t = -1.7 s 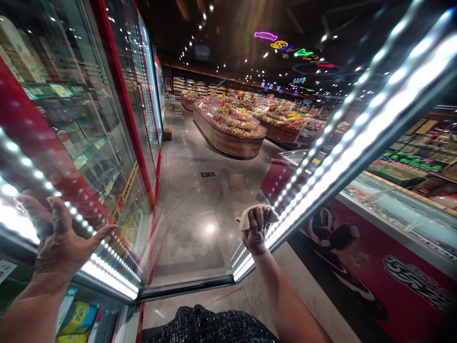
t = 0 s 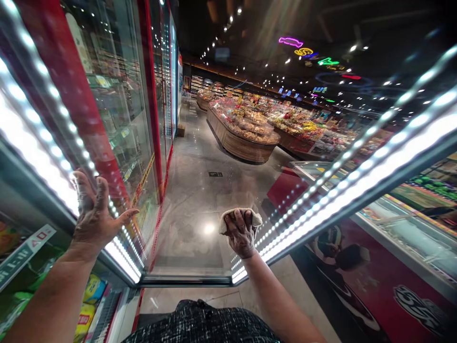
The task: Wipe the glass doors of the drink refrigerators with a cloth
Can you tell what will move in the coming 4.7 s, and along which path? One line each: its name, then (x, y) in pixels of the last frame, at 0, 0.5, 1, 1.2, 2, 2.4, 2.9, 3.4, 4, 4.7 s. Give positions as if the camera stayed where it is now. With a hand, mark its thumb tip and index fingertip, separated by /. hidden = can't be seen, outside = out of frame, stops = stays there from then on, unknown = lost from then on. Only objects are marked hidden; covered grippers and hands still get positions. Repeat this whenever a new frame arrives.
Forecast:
beige cleaning cloth: (240, 221) (229, 223) (223, 218) (222, 211) (203, 213) (198, 214) (181, 211) (171, 209) (146, 210) (139, 211)
left hand: (135, 209)/(100, 178) (136, 207)/(101, 176) (128, 206)/(105, 179) (128, 207)/(102, 181) (118, 207)/(103, 183) (108, 207)/(101, 185) (95, 210)/(99, 185) (96, 210)/(98, 182) (65, 190)/(80, 165) (60, 185)/(86, 155)
right hand: (229, 227)/(224, 216) (222, 229)/(211, 221) (215, 226)/(205, 215) (212, 220)/(204, 208) (190, 224)/(183, 209) (192, 223)/(177, 210) (179, 223)/(159, 209) (171, 221)/(149, 206) (142, 222)/(120, 209) (128, 225)/(113, 210)

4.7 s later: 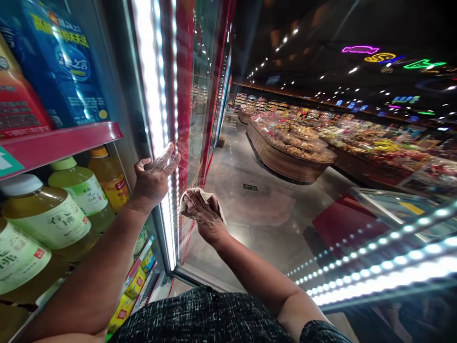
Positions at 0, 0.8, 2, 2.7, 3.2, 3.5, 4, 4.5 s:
beige cleaning cloth: (201, 204) (185, 207) (203, 201) (227, 209) (259, 214) (279, 218) (307, 225) (316, 228)
left hand: (165, 173)/(183, 154) (167, 174)/(182, 155) (178, 175)/(181, 156) (189, 179)/(180, 151) (200, 184)/(180, 151) (200, 185)/(181, 156) (204, 191)/(189, 163) (231, 213)/(227, 191)
right hand: (192, 213)/(184, 198) (174, 213)/(164, 204) (194, 211)/(183, 196) (221, 220)/(209, 201) (245, 225)/(243, 204) (258, 225)/(255, 206) (281, 229)/(286, 210) (291, 233)/(302, 215)

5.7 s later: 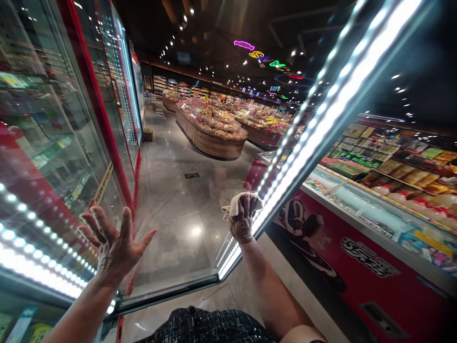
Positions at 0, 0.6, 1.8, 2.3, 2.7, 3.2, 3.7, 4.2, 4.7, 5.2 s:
beige cleaning cloth: (243, 205) (267, 203) (269, 190) (260, 188) (255, 188) (238, 187) (226, 189) (206, 191) (188, 193) (166, 197)
left hand: (154, 232)/(120, 211) (167, 228)/(147, 210) (163, 229)/(145, 210) (165, 229)/(146, 210) (163, 231)/(147, 213) (161, 233)/(146, 215) (153, 231)/(129, 215) (150, 228)/(118, 210) (145, 230)/(116, 213) (142, 230)/(110, 214)
right hand: (230, 210)/(238, 195) (255, 209)/(260, 195) (249, 197)/(263, 183) (241, 197)/(250, 180) (234, 196)/(244, 178) (219, 198)/(225, 180) (206, 201)/(209, 181) (189, 206)/(187, 185) (174, 209)/(169, 188) (159, 213)/(144, 195)

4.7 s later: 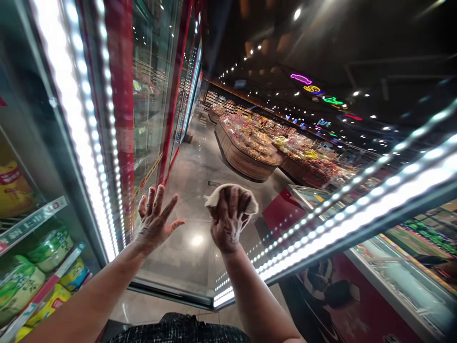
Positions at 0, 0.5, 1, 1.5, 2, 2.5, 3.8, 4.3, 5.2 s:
beige cleaning cloth: (232, 201) (213, 198) (201, 201) (187, 196) (174, 191) (161, 192) (124, 165) (121, 178) (117, 156)
left hand: (182, 219)/(176, 197) (180, 218)/(171, 195) (173, 216)/(160, 192) (165, 210)/(141, 187) (158, 210)/(133, 189) (154, 210)/(129, 189) (147, 207)/(112, 189) (137, 207)/(82, 194) (140, 207)/(90, 188)
right hand: (214, 211)/(219, 192) (201, 209)/(199, 190) (193, 212)/(188, 192) (181, 208)/(172, 189) (168, 206)/(156, 185) (153, 205)/(140, 185) (114, 176)/(96, 162) (101, 191)/(93, 178) (99, 169)/(82, 151)

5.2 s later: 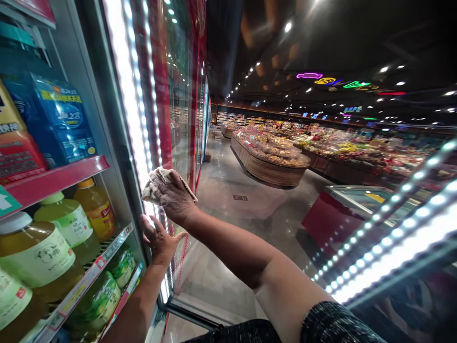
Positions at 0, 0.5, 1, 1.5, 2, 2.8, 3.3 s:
beige cleaning cloth: (167, 187) (192, 194) (211, 197) (225, 203) (239, 206) (272, 221) (298, 227)
left hand: (183, 226)/(149, 214) (188, 226)/(163, 203) (185, 227)/(163, 201) (193, 222)/(162, 199) unknown
right hand: (157, 198)/(146, 187) (184, 203)/(168, 193) (200, 208)/(188, 193) (213, 213)/(205, 196) (229, 217)/(222, 199) (253, 227)/(253, 208) (273, 232)/(280, 214)

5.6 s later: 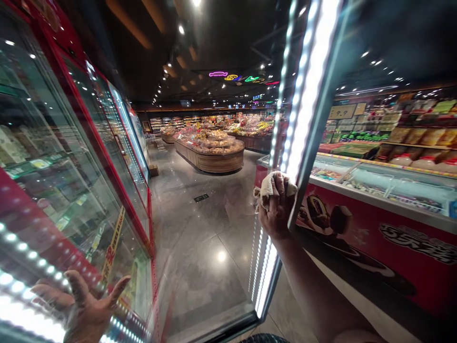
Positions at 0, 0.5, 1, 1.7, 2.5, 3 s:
beige cleaning cloth: (276, 190) (259, 195) (240, 201) (233, 200) (206, 208) (189, 203)
left hand: (128, 276)/(82, 262) (133, 278)/(69, 267) (130, 277)/(76, 266) (131, 276)/(71, 271) (132, 276)/(71, 271) (94, 279)/(44, 271)
right hand: (258, 199)/(268, 182) (243, 205)/(246, 187) (230, 210)/(229, 191) (218, 213)/(216, 193) (191, 223)/(184, 204) (173, 222)/(163, 199)

